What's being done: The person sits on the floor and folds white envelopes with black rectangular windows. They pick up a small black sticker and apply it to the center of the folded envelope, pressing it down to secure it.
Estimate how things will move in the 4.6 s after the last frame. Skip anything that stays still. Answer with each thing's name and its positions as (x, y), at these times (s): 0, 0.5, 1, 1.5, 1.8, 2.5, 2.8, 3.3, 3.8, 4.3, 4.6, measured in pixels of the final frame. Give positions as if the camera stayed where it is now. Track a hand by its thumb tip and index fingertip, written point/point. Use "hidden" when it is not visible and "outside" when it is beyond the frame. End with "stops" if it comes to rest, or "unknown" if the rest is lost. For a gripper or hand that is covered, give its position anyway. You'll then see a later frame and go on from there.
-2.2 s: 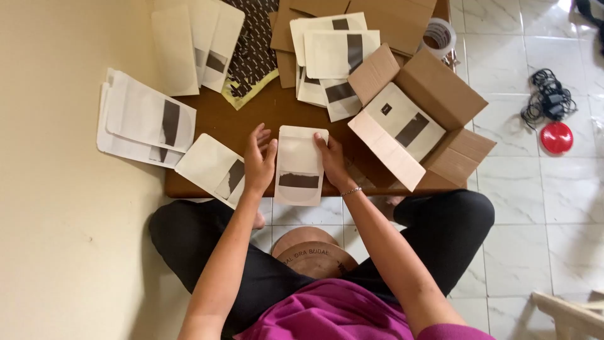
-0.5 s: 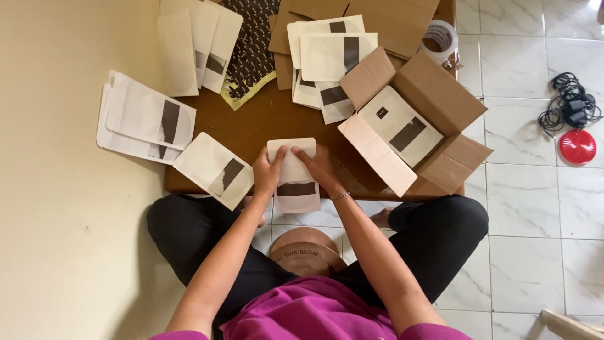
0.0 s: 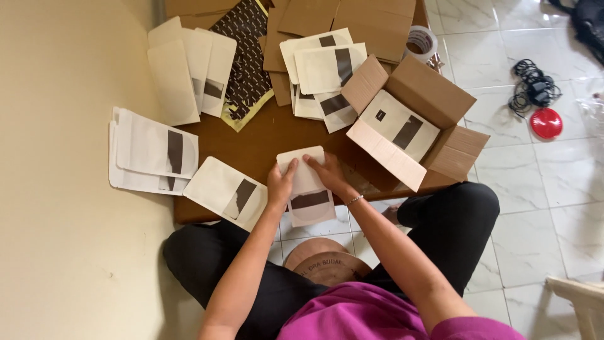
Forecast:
left hand: (299, 158)/(296, 163) (289, 161)/(287, 158) (291, 166)/(280, 158) (294, 181)/(273, 156) (296, 184)/(280, 157) (299, 188)/(283, 160) (297, 183)/(282, 157) (296, 175)/(280, 153) (299, 178)/(294, 157) (297, 161)/(293, 163) (301, 162)/(298, 168)

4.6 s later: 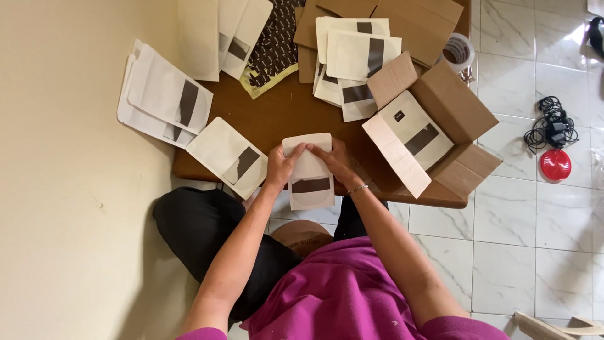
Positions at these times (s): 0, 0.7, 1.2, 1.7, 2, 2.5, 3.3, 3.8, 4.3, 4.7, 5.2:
left hand: (310, 142)/(306, 148) (303, 141)/(302, 150) (304, 141)/(301, 148) (298, 140)/(301, 146) (300, 141)/(299, 147) (302, 141)/(301, 145) (301, 140)/(299, 143) (291, 139)/(297, 144) (291, 137)/(299, 143) (298, 139)/(298, 142) (296, 139)/(296, 138)
right hand: (302, 144)/(313, 148) (303, 143)/(314, 149) (314, 139)/(315, 151) (309, 140)/(315, 153) (312, 141)/(316, 153) (314, 139)/(315, 152) (314, 134)/(314, 149) (307, 139)/(314, 150) (306, 139)/(314, 149) (313, 136)/(315, 147) (305, 141)/(313, 147)

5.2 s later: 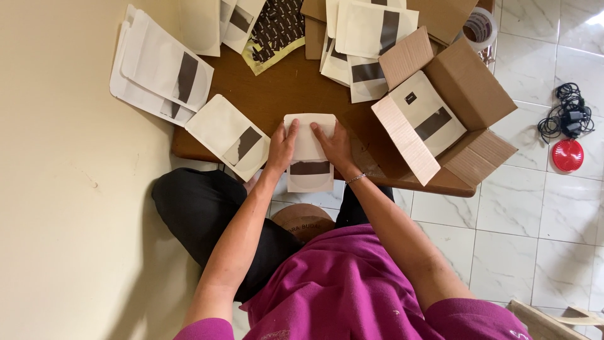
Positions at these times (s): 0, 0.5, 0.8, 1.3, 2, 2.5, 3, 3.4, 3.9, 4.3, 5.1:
left hand: (300, 120)/(300, 118) (305, 123)/(302, 125) (299, 120)/(303, 122) (294, 117)/(301, 126) (296, 119)/(303, 126) (295, 112)/(302, 119) (296, 115)/(299, 119) (312, 125)/(301, 122) (298, 116)/(297, 117) (303, 121)/(290, 117) (291, 117)/(293, 113)
right hand: (309, 122)/(318, 129) (309, 120)/(319, 127) (310, 121)/(318, 130) (306, 123)/(318, 130) (313, 120)/(319, 131) (308, 122)/(319, 131) (308, 121)/(319, 131) (319, 116)/(323, 130) (307, 121)/(319, 129) (331, 113)/(323, 126) (314, 123)/(321, 125)

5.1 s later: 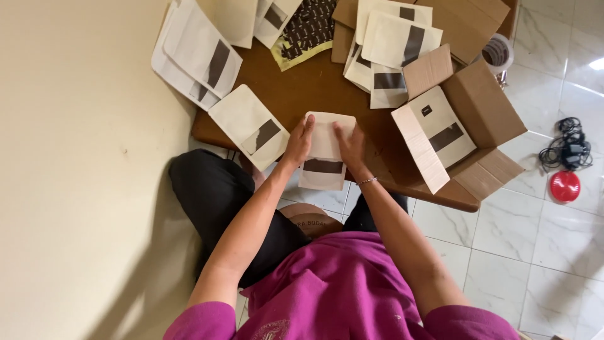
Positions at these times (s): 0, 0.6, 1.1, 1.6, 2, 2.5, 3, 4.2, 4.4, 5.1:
left hand: (314, 112)/(313, 109) (335, 111)/(320, 109) (334, 116)/(328, 120) (324, 117)/(321, 122) (322, 118)/(317, 109) (322, 116)/(322, 123) (330, 115)/(324, 119) (342, 117)/(328, 130) (343, 117)/(328, 131) (325, 117)/(322, 129)
right hand: (332, 121)/(338, 125) (352, 112)/(344, 126) (330, 117)/(339, 123) (331, 117)/(339, 126) (328, 118)/(335, 130) (331, 120)/(336, 131) (333, 121)/(337, 127) (336, 119)/(344, 122) (337, 120)/(343, 127) (349, 119)/(347, 135)

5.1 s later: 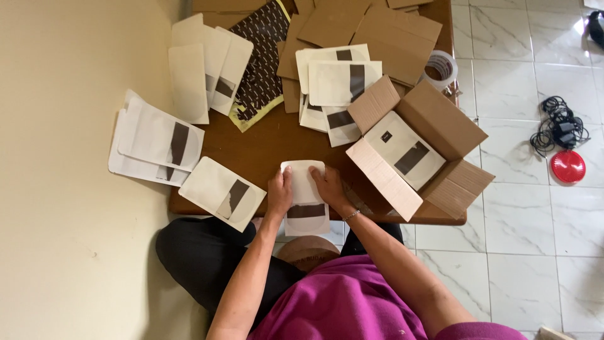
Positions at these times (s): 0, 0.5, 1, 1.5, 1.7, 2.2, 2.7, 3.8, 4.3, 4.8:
left hand: (289, 168)/(291, 178) (288, 165)/(291, 178) (290, 164)/(283, 164) (288, 169)/(294, 170) (286, 170)/(293, 170) (297, 168)/(296, 175) stops
right hand: (313, 165)/(315, 180) (306, 166)/(312, 174) (311, 160)/(314, 172) (323, 157)/(318, 171) (304, 164)/(313, 172) (323, 159)/(316, 173) (310, 160)/(314, 172) (301, 166)/(313, 172) (309, 163)/(315, 173) (299, 167)/(315, 165)

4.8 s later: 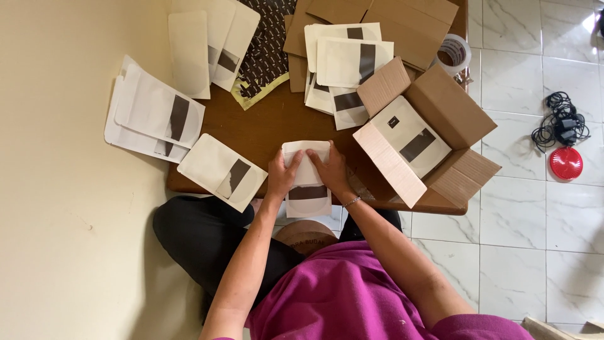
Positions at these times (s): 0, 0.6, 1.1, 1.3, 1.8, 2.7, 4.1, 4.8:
left hand: (305, 151)/(298, 160) (307, 149)/(297, 158) (300, 149)/(297, 159) (295, 150)/(295, 161) (305, 150)/(297, 158) (298, 147)/(296, 160) (304, 148)/(297, 159) (289, 151)/(293, 161)
right hand: (303, 149)/(319, 148) (306, 147)/(316, 153) (314, 145)/(317, 155) (310, 147)/(317, 157) (313, 145)/(317, 157) (316, 144)/(317, 154) (319, 143)/(319, 156) (305, 150)/(316, 148)

